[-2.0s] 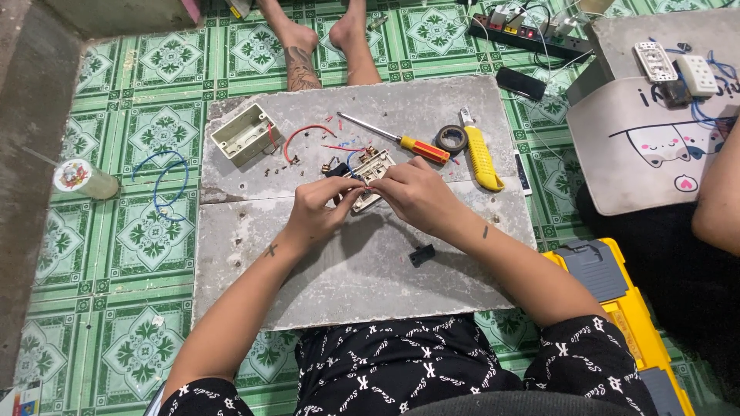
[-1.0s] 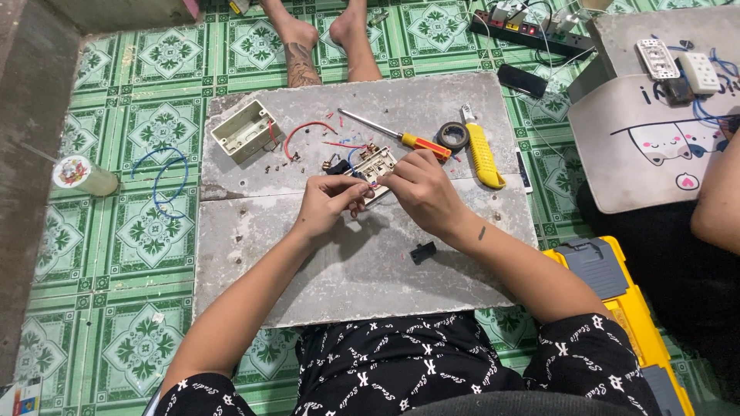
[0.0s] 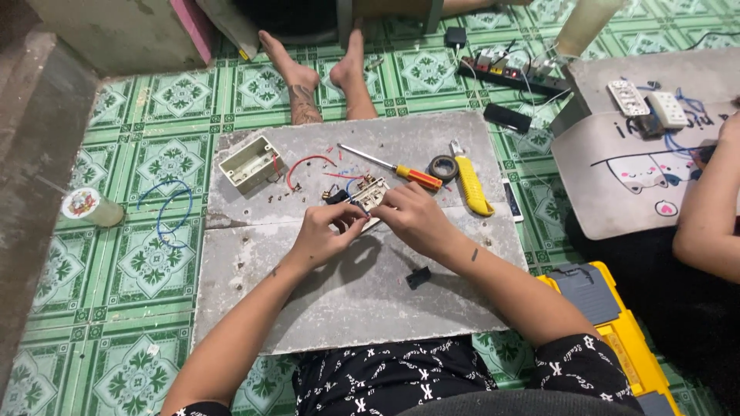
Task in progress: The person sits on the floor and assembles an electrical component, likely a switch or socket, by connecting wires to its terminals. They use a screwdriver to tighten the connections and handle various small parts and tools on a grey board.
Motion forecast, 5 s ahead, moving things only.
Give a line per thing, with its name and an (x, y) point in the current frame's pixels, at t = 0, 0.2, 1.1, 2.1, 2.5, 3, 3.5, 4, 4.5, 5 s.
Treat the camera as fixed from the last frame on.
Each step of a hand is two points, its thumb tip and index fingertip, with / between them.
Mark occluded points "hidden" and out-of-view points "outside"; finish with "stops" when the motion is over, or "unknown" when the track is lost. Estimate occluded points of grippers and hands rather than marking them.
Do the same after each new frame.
left hand: (367, 220)/(366, 215) (365, 218)/(366, 215) (355, 204)/(359, 203) stops

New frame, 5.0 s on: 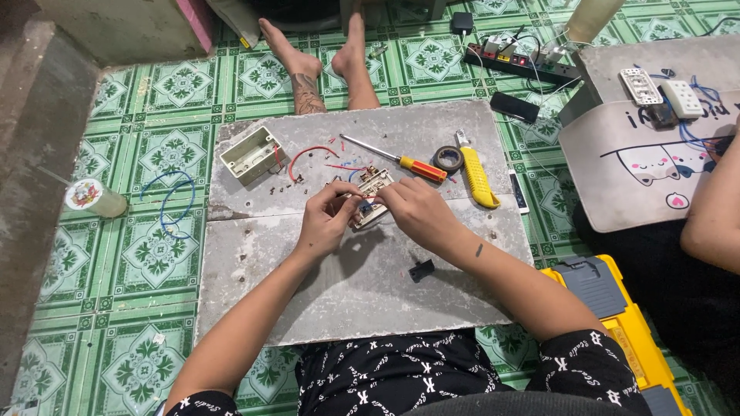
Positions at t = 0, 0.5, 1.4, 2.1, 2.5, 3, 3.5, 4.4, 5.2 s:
left hand: (357, 195)/(362, 195) (364, 206)/(366, 192) stops
right hand: (376, 197)/(384, 199) (373, 200)/(377, 198) (377, 202)/(382, 203) (376, 203)/(382, 203) (379, 207)/(389, 212) (374, 207)/(379, 205) (379, 204)/(384, 209) stops

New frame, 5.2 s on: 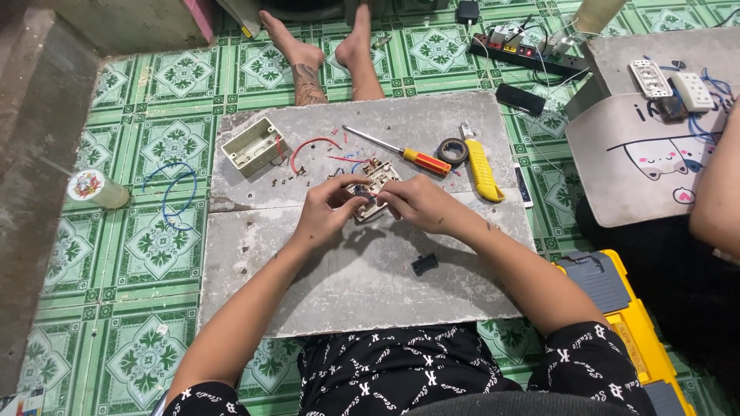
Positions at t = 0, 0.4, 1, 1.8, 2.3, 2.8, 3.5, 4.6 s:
left hand: (367, 196)/(369, 179) (370, 199)/(371, 185) (369, 198)/(372, 190) (366, 196)/(368, 193) (365, 195)/(369, 191) (367, 200)/(370, 198) stops

